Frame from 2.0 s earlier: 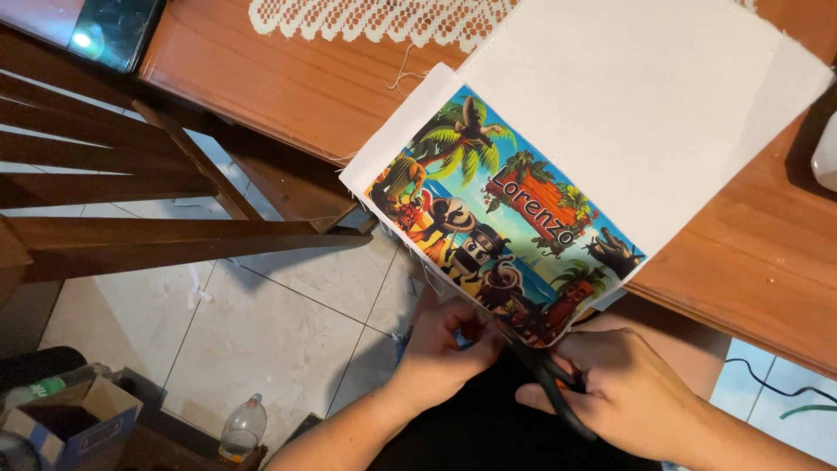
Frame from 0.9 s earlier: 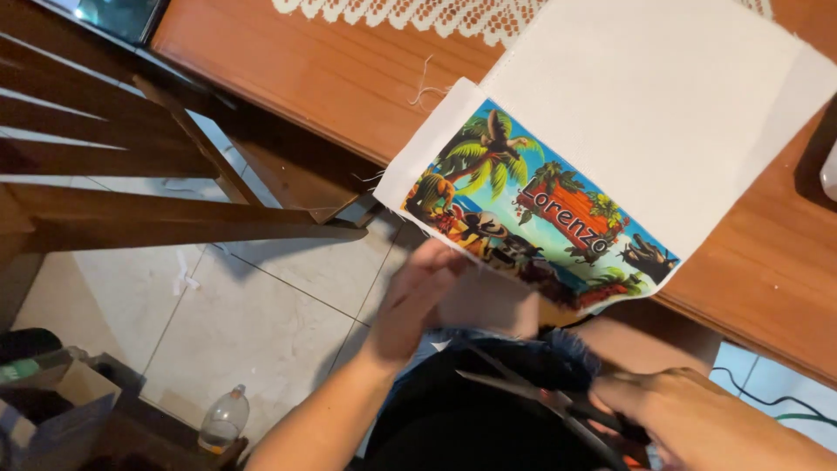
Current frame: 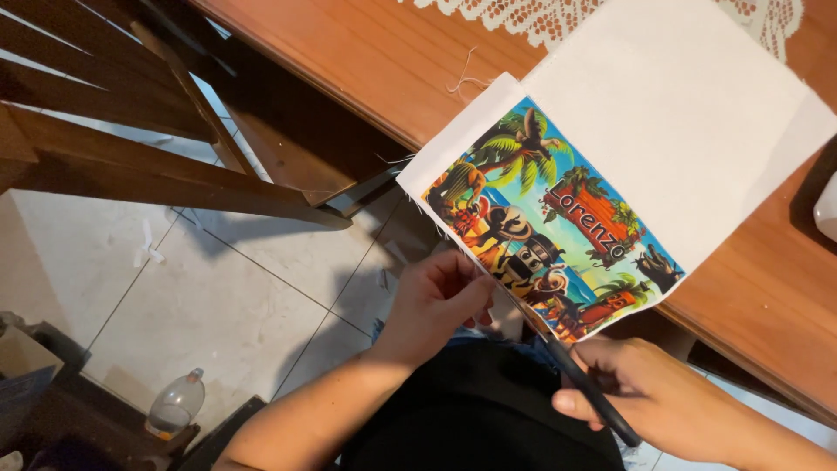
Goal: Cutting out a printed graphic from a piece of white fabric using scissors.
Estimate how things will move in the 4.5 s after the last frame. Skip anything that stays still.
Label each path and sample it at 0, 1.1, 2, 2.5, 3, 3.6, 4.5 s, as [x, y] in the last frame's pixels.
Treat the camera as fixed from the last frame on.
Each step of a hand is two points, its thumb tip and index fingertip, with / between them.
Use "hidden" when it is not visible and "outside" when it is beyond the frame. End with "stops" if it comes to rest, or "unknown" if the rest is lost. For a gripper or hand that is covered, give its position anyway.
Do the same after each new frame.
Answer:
white fabric with Lorenzo print: [620, 154] [626, 165] [626, 165] [639, 167] stops
black-handled scissors: [556, 351] [552, 348] [547, 343] [538, 333] [524, 324] [519, 320] [499, 308]
left hand: [493, 282]/[484, 294] [489, 290]/[483, 301] [490, 293]/[482, 305] [489, 296]/[481, 313] [490, 305]/[493, 307] [491, 315]/[495, 304] [487, 317]/[486, 301]
right hand: [553, 398]/[592, 412] [547, 395]/[601, 392] [542, 387]/[602, 381] [531, 382]/[593, 385] [520, 384]/[567, 374] [517, 377]/[559, 368] [495, 357]/[539, 345]

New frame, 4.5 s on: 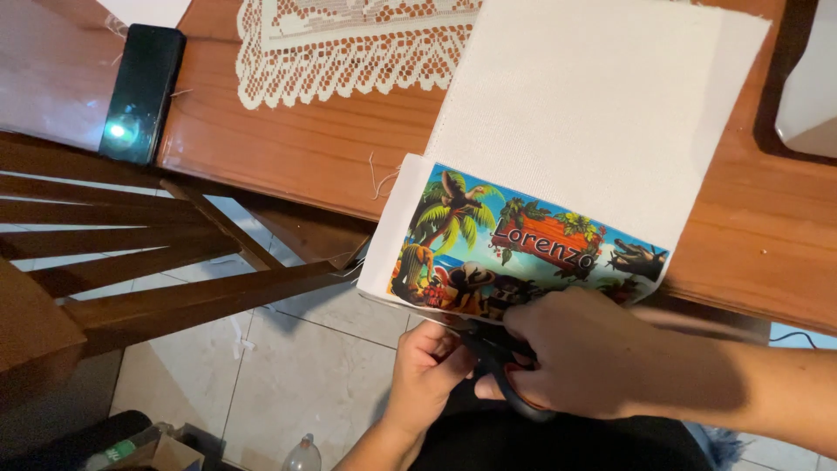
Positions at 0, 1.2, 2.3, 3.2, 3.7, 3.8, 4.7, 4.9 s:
white fabric with Lorenzo print: [565, 164] [564, 168] [554, 126] [551, 121] [550, 122] [549, 124] [563, 146] [572, 150]
black-handled scissors: [479, 338] [451, 332] [552, 42] [566, 341] [545, 325] [545, 325] [545, 355] [557, 364]
left hand: [478, 346]/[480, 327] [491, 359]/[489, 344] [472, 275]/[484, 260] [473, 302]/[478, 313] [467, 301]/[473, 307] [465, 302]/[467, 313] [494, 331]/[494, 341] [506, 338]/[505, 343]
right hand: [484, 389]/[530, 362] [491, 362]/[517, 349] [613, 75]/[622, 25] [577, 393]/[612, 366] [557, 373]/[577, 354] [556, 373]/[580, 353] [550, 414]/[594, 390] [557, 424]/[599, 402]

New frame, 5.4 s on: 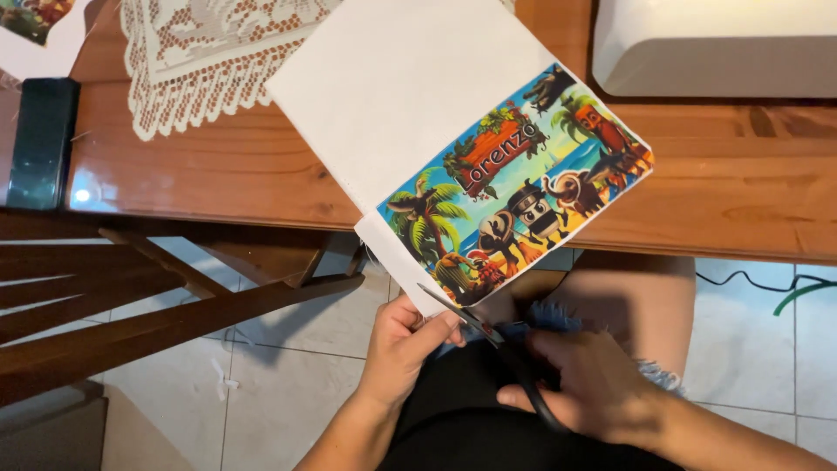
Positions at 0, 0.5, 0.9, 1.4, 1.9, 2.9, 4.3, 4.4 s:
white fabric with Lorenzo print: [454, 133] [466, 131] [467, 132] [466, 138] [470, 139] [468, 149] [472, 161] [472, 161]
black-handled scissors: [502, 343] [513, 348] [524, 353] [533, 358] [526, 353] [523, 349] stops
left hand: [454, 316]/[459, 314] [479, 317]/[479, 328] [472, 309]/[474, 289] [476, 312]/[479, 300] [481, 318]/[486, 307] [467, 316]/[471, 298] [469, 321]/[472, 314] [460, 317]/[462, 300]
right hand: [503, 398]/[547, 378] [516, 401]/[562, 388] [527, 405]/[577, 393] [535, 409]/[588, 399] [530, 406]/[583, 392] [526, 400]/[580, 385] [518, 392]/[565, 378] [519, 393]/[570, 379]

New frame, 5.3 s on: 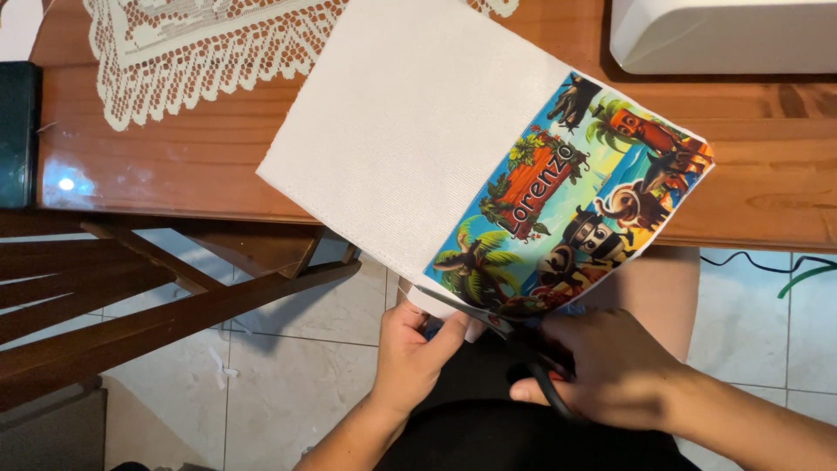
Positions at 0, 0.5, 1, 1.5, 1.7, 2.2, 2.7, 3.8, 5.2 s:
white fabric with Lorenzo print: [476, 157] [478, 157] [480, 159] [481, 162] [486, 162] [490, 165] [489, 164] [478, 172] [445, 187]
black-handled scissors: [513, 335] [512, 334] [509, 331] [512, 336] [509, 338] [507, 337] [500, 333] [508, 318] [494, 312]
left hand: [464, 309]/[467, 306] [467, 312]/[466, 325] [467, 314]/[468, 325] [433, 296]/[440, 288] [440, 298]/[446, 295] [445, 300]/[450, 307] [449, 308]/[453, 307] [462, 307]/[461, 314] [399, 309]/[415, 281]
right hand: [516, 391]/[566, 366] [515, 386]/[563, 367] [513, 382]/[562, 365] [513, 389]/[566, 369] [511, 393]/[561, 370] [509, 392]/[561, 369] [503, 390]/[555, 365] [513, 368]/[559, 348] [503, 360]/[557, 347]

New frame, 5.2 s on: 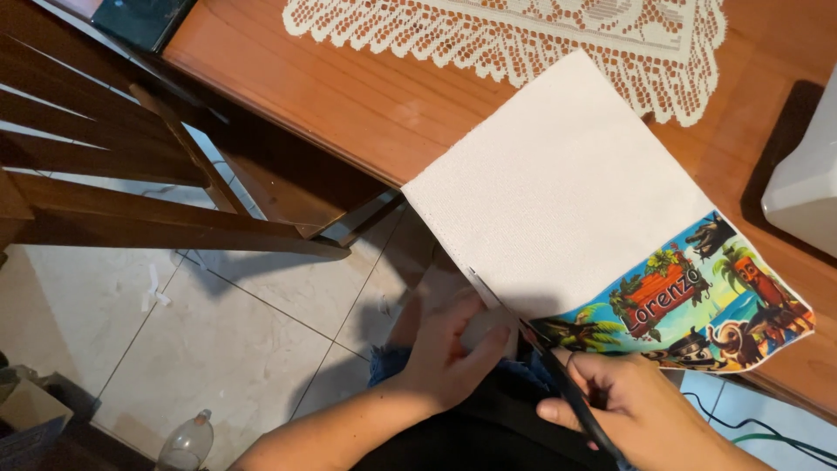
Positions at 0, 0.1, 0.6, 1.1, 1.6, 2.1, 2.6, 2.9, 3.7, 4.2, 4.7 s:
white fabric with Lorenzo print: [602, 235] [603, 236] [604, 238] [602, 238] [606, 240] [608, 246] stops
black-handled scissors: [545, 358] [544, 359] [539, 356] [540, 353] [537, 351] [535, 352] [532, 349] [529, 345] [517, 333] [505, 319] [494, 306]
left hand: [500, 320]/[521, 302] [505, 317]/[522, 320] [507, 324]/[503, 347] [509, 325]/[513, 346] [514, 329]/[500, 355] [513, 334]/[507, 357] [513, 343]/[508, 363] [516, 345]/[509, 365] [519, 350]/[526, 363] [525, 377]/[542, 363] [534, 373]/[545, 358]
right hand: [540, 405]/[597, 413] [538, 406]/[595, 411] [529, 404]/[592, 398] [530, 404]/[586, 406] [527, 401]/[586, 405] [526, 400]/[584, 407] [526, 397]/[584, 402] [520, 395]/[575, 400] [512, 383]/[569, 388] [498, 378]/[554, 385] [488, 364]/[539, 362]

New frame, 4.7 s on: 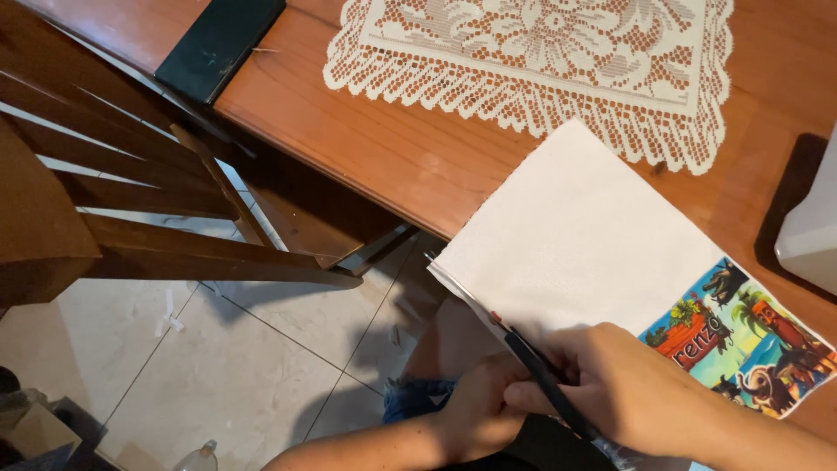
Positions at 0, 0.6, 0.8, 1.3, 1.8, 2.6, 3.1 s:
white fabric with Lorenzo print: [625, 290] [628, 288] [626, 287] [622, 281] [621, 269] [601, 213] [581, 206]
black-handled scissors: [515, 341] [509, 331] [507, 328] [498, 317] [533, 307] [618, 128] [680, 66]
left hand: [558, 410]/[567, 395] [532, 384]/[535, 390] [531, 383]/[545, 384] [536, 386]/[560, 393] [465, 343]/[485, 346] [504, 296]/[513, 243] [576, 340]/[608, 273]
right hand: [511, 399]/[561, 399] [502, 380]/[571, 379] [502, 379]/[568, 383] [510, 365]/[558, 371] [526, 356]/[591, 347] [610, 183]/[642, 146] [711, 107]/[724, 96]

